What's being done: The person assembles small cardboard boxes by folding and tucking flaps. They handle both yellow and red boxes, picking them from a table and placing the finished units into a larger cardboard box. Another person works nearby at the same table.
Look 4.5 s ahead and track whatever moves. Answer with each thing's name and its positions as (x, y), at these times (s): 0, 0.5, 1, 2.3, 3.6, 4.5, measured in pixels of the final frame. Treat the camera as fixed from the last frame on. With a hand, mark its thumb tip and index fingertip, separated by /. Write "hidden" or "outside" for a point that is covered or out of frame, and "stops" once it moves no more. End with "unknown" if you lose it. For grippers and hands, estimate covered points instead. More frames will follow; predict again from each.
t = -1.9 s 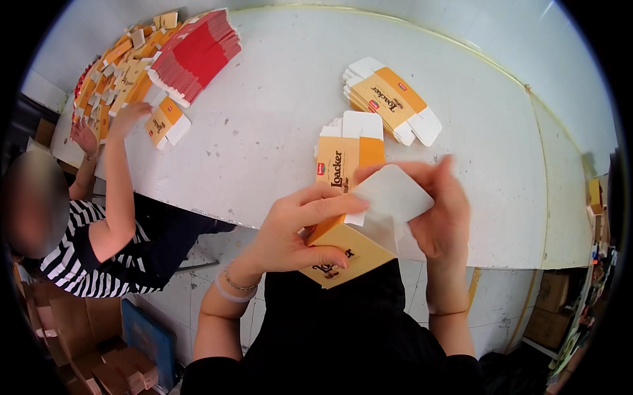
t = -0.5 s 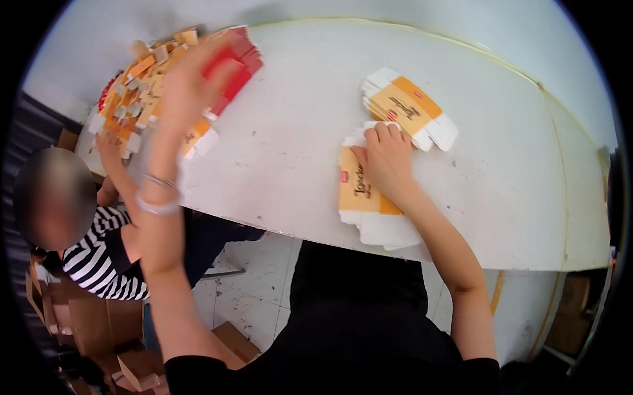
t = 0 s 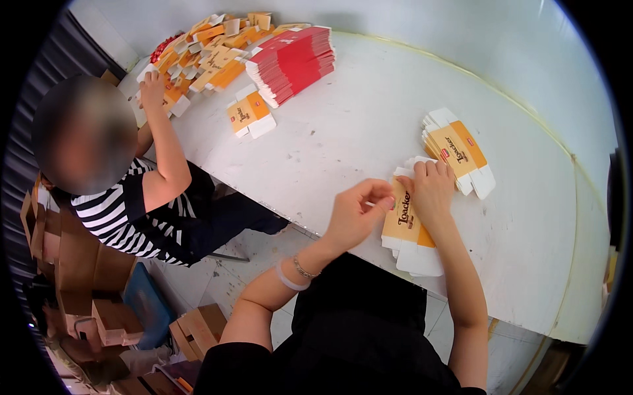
yellow Loacker box: (415, 213) (431, 233) (428, 243) (405, 253) hidden hidden
yellow Loacker box: hidden (415, 200) (415, 200) (415, 200) (485, 205) (461, 235)
left hand: (388, 200)/(390, 188) (433, 275)/(453, 225) (429, 250)/(396, 160) (402, 262)/(407, 202) (474, 256)/(487, 198) (454, 266)/(457, 208)
right hand: (401, 175)/(419, 173) (444, 173)/(457, 195) (450, 248)/(479, 210) (421, 257)/(420, 220) (510, 147)/(494, 158) (499, 200)/(506, 174)

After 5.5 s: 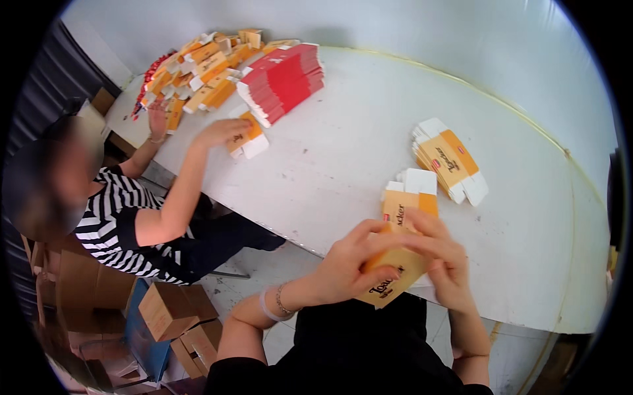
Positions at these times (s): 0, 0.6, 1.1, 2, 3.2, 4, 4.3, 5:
yellow Loacker box: (410, 207) (406, 227) (417, 243) (412, 278) (384, 262) (381, 252) (392, 266) hidden
yellow Loacker box: hidden hidden hidden (410, 212) (410, 212) (410, 212) (410, 212) (401, 236)
left hand: (392, 269)/(398, 230) (364, 196)/(370, 179) (398, 238)/(385, 200) (420, 265)/(421, 229) (384, 260)/(380, 213) (388, 253)/(376, 196) (371, 246)/(378, 219) (357, 207)/(359, 192)
right hand: (429, 254)/(416, 220) (393, 196)/(408, 190) (405, 194)/(425, 205) (444, 260)/(453, 234) (415, 253)/(402, 231) (396, 252)/(394, 222) (426, 245)/(427, 217) (392, 196)/(410, 195)

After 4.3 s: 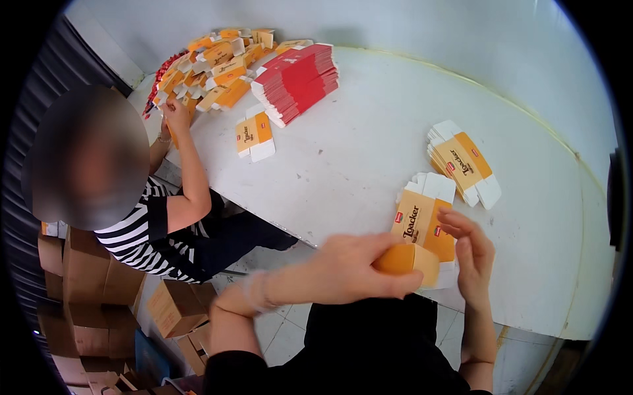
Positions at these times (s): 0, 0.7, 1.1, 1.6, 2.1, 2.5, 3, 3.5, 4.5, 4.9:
yellow Loacker box: (425, 223) (415, 236) (421, 247) (422, 267) (409, 270) (406, 267) (374, 217) hidden hidden hidden
stack of flat yellow cartons: (424, 225) (424, 225) (424, 225) (424, 225) (424, 225) (424, 225) (424, 225) (424, 225) (284, 180) (270, 175)
stack of flat yellow cartons: (462, 164) (462, 164) (462, 164) (462, 164) (462, 164) (462, 164) (462, 164) (463, 161) (362, 166) (319, 170)
left hand: (388, 246)/(395, 219) (374, 207)/(376, 192) (424, 273)/(439, 237) (417, 254)/(405, 204) (406, 281)/(411, 235) (405, 272)/(406, 222) (361, 186)/(377, 151) (381, 225)/(362, 219) (287, 173)/(277, 163) (260, 61)/(255, 66)
right hand: (439, 245)/(442, 218) (406, 197)/(424, 196) (415, 207)/(443, 221) (435, 265)/(458, 232) (471, 232)/(444, 225) (434, 264)/(431, 235) (444, 232)/(444, 216) (472, 162)/(486, 153) (365, 173)/(370, 165) (328, 114)/(350, 114)

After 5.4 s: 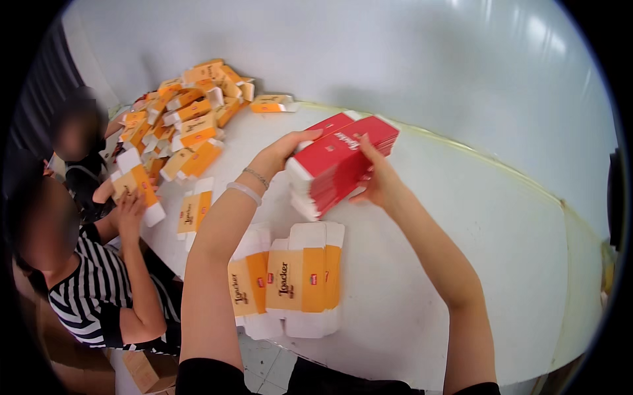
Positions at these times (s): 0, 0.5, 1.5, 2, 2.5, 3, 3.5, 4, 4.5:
bundle of flat red cartons: (329, 168) (473, 261) (492, 335) (486, 335) (466, 325) (473, 326) outside outside outside
bundle of flat red cartons: (368, 146) (504, 270) (529, 323) (529, 323) (529, 325) (542, 333) stops
thin rubber band: hidden hidden hidden hidden hidden (490, 332) outside outside outside
left hand: (320, 131)/(324, 139) (493, 271)/(469, 243) (513, 307)/(504, 291) (492, 374)/(518, 351) (442, 298)/(431, 281) (477, 348)/(470, 311) outside outside outside
right hand: (366, 134)/(360, 154) (517, 260)/(504, 244) (534, 319)/(521, 309) (538, 324)/(525, 310) (570, 331)/(564, 319) (498, 311)/(496, 298) outside outside outside

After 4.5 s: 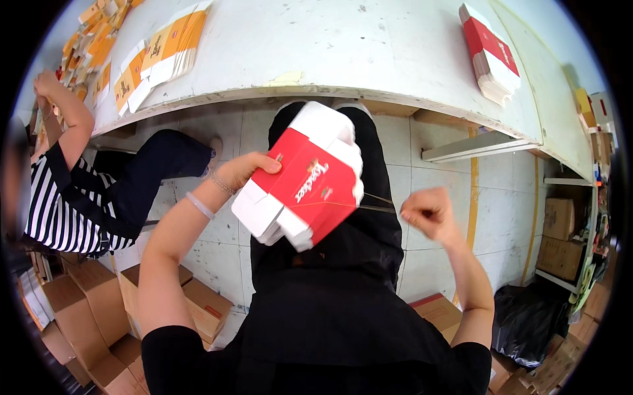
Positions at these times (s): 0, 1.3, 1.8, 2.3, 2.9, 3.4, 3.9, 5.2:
bundle of flat red cartons: (305, 178) (323, 166) (331, 170) (362, 130) (343, 169) (353, 183) (343, 173) (361, 192)
thin rubber band: (364, 203) (377, 166) hidden hidden hidden hidden hidden hidden
left hand: (282, 166)/(299, 167) (291, 146)/(313, 149) (325, 159)/(331, 159) (340, 120)/(338, 91) (339, 175)/(343, 127) (349, 184)/(340, 159) (341, 168)/(337, 150) (365, 201)/(346, 162)
right hand: (401, 214)/(404, 217) (385, 183)/(384, 183) (412, 206)/(414, 196) (414, 149)/(436, 121) (366, 192)/(402, 165) (367, 168)/(372, 155) (372, 236)/(366, 244) (363, 164)/(375, 163)

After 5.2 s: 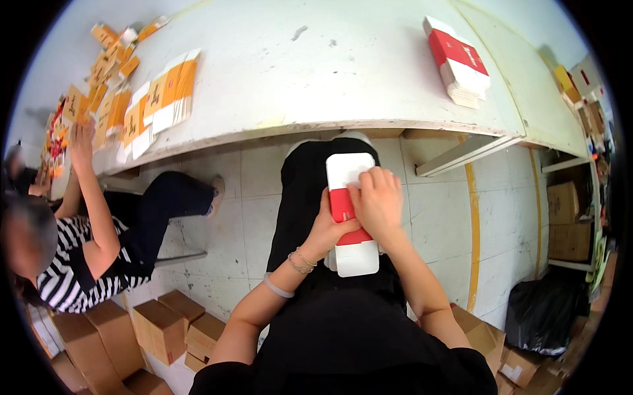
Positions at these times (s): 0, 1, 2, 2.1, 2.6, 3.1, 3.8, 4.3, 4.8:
bundle of flat red cartons: (354, 214) (357, 224) (375, 234) stops
red Loacker box: (354, 212) (360, 223) (348, 185) (334, 174) (348, 167) (345, 171) (336, 174) stops
left hand: (359, 223)/(338, 189) (361, 238)/(327, 191) (343, 199)/(364, 147) (315, 191)/(349, 135) (346, 183)/(307, 124) (345, 201)/(331, 155) (343, 183)/(326, 131) (338, 178)/(317, 130) (340, 181)/(317, 127)
right hand: (352, 188)/(363, 186) (367, 198)/(379, 198) (352, 144)/(368, 152) (355, 152)/(358, 126) (370, 159)/(398, 114) (440, 113)/(409, 89) (362, 166)/(344, 143) (362, 149)/(339, 129) (366, 161)/(358, 154)

